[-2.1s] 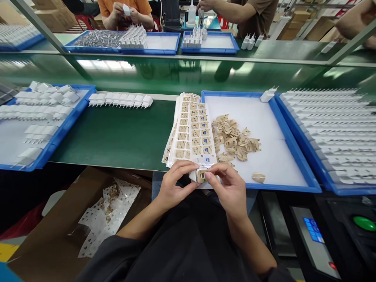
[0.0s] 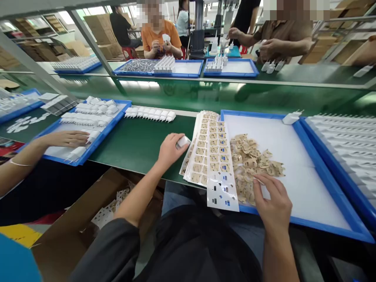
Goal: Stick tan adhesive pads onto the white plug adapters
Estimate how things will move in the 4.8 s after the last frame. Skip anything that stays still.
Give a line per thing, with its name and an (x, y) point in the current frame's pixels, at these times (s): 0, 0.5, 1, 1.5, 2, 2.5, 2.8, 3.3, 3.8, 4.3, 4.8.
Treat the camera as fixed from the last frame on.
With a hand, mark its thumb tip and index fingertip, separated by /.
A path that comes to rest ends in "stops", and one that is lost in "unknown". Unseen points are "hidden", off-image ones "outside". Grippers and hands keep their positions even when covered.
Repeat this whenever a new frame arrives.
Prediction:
white plug adapter: (183, 142) (180, 128) (178, 118) stops
white plug adapter: (291, 118) (291, 118) (291, 118) (283, 114) (220, 169) (217, 167) (218, 171) (219, 165) (223, 170) (218, 185) (220, 188)
tan adhesive pad: hidden hidden hidden hidden hidden hidden hidden hidden (239, 199) (231, 198) (225, 192)
left hand: (188, 144)/(186, 137) (186, 115)/(180, 112) (206, 136)/(208, 133) (203, 132)/(204, 127) (217, 167)/(217, 172) (215, 162)/(219, 163) (217, 165)/(222, 166) (217, 157)/(221, 162) (223, 179)/(224, 164) (225, 195)/(223, 167) (218, 194)/(224, 179)
right hand: (259, 181)/(257, 174) (257, 187)/(252, 181) (291, 130)/(299, 118) (277, 117)/(283, 113) (224, 179)/(230, 162) (229, 169)/(230, 164) (226, 169)/(226, 167) (229, 171)/(227, 172) (247, 197)/(249, 197) (237, 194)/(235, 194) (232, 188)/(232, 188)

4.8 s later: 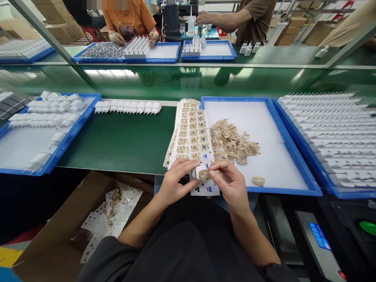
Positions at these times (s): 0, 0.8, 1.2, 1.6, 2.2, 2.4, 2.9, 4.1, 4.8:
white plug adapter: (200, 172) (199, 174) (198, 174) (197, 174) (196, 171) (197, 171) (197, 173) (199, 172) (180, 161)
tan adhesive pad: (204, 175) (200, 176) (199, 175) (197, 175) (197, 177) (197, 176) (197, 176) (199, 176) hidden
left hand: (199, 178)/(203, 164) (199, 180)/(202, 165) (198, 179)/(201, 166) (197, 179)/(199, 167) (198, 177)/(198, 171) (198, 177)/(198, 171) (198, 180)/(196, 170) (199, 180)/(198, 170) (181, 167)/(179, 156)
right hand: (211, 171)/(211, 171) (207, 172)/(207, 171) (204, 171)/(206, 171) (204, 168)/(206, 167) (200, 171)/(201, 168) (201, 170)/(200, 168) (205, 171)/(203, 165) (207, 169)/(205, 169) (227, 158)/(225, 152)

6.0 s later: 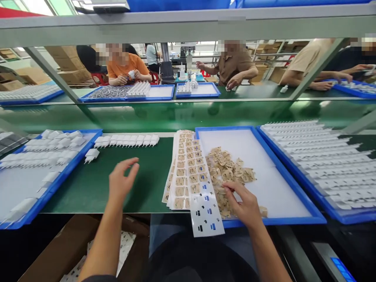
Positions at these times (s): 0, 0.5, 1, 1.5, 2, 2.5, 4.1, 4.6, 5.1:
blue tray with white liner: (247, 172) (247, 172) (253, 174) (259, 185) (265, 193) (268, 194) outside outside outside
pile of tan backing scraps: (228, 172) (228, 172) (230, 179) (235, 190) (237, 194) (236, 196) outside outside outside
left hand: (135, 164)/(135, 159) (193, 197)/(195, 183) (204, 224)/(204, 190) (181, 210)/(203, 209) (175, 208)/(199, 203) (186, 227)/(190, 187) outside outside unknown
right hand: (227, 188)/(222, 185) (306, 225)/(328, 224) (289, 213)/(300, 210) (304, 225)/(314, 219) (302, 233)/(305, 223) (320, 240)/(325, 221) outside outside outside

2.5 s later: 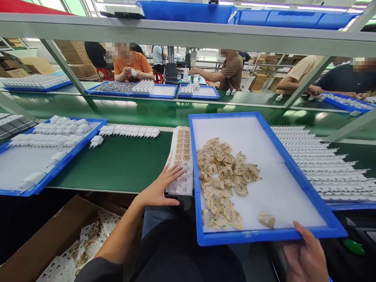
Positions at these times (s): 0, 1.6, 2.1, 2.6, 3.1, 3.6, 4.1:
blue tray with white liner: (247, 172) outside outside outside outside outside outside
pile of tan backing scraps: (223, 179) outside (15, 273) stops
left hand: (179, 204)/(185, 172) outside outside unknown
right hand: (289, 218)/(296, 205) (105, 266)/(107, 257) (85, 277)/(88, 268) (87, 280)/(82, 281) (91, 277)/outside (99, 278)/outside outside

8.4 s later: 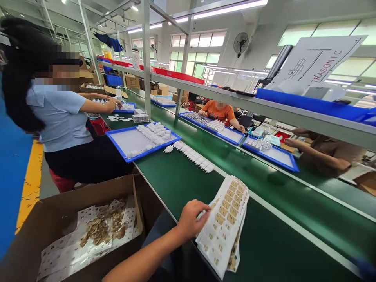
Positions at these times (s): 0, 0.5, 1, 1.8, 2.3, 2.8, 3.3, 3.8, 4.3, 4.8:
stack of adhesive pad sheets: (226, 221) (226, 221) (226, 221) (226, 221) (226, 221) (226, 221) (226, 221) (226, 221) (226, 221) (226, 211)

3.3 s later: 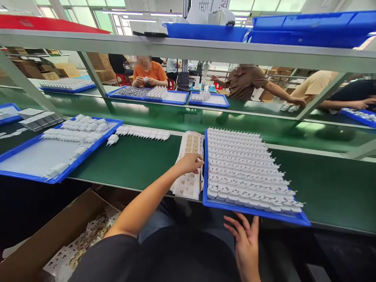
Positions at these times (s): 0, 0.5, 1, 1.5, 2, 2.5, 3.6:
stack of adhesive pad sheets: (189, 163) (189, 163) (189, 163) (187, 158) (186, 155) (187, 157) (184, 149)
partly used adhesive pad sheet: hidden hidden hidden (202, 173) (200, 171) (202, 169) (211, 150)
left hand: (201, 165)/(203, 164) (189, 197)/(196, 183) (188, 195)/(193, 180) (187, 190)/(191, 174) (183, 181)/(187, 168) (183, 187)/(192, 173) (174, 172)/(174, 162)
right hand: (239, 219)/(256, 211) (207, 190)/(205, 190) (199, 173)/(200, 173) (203, 166)/(204, 169) (205, 165)/(206, 168) (205, 165)/(206, 168) (222, 147)/(217, 145)

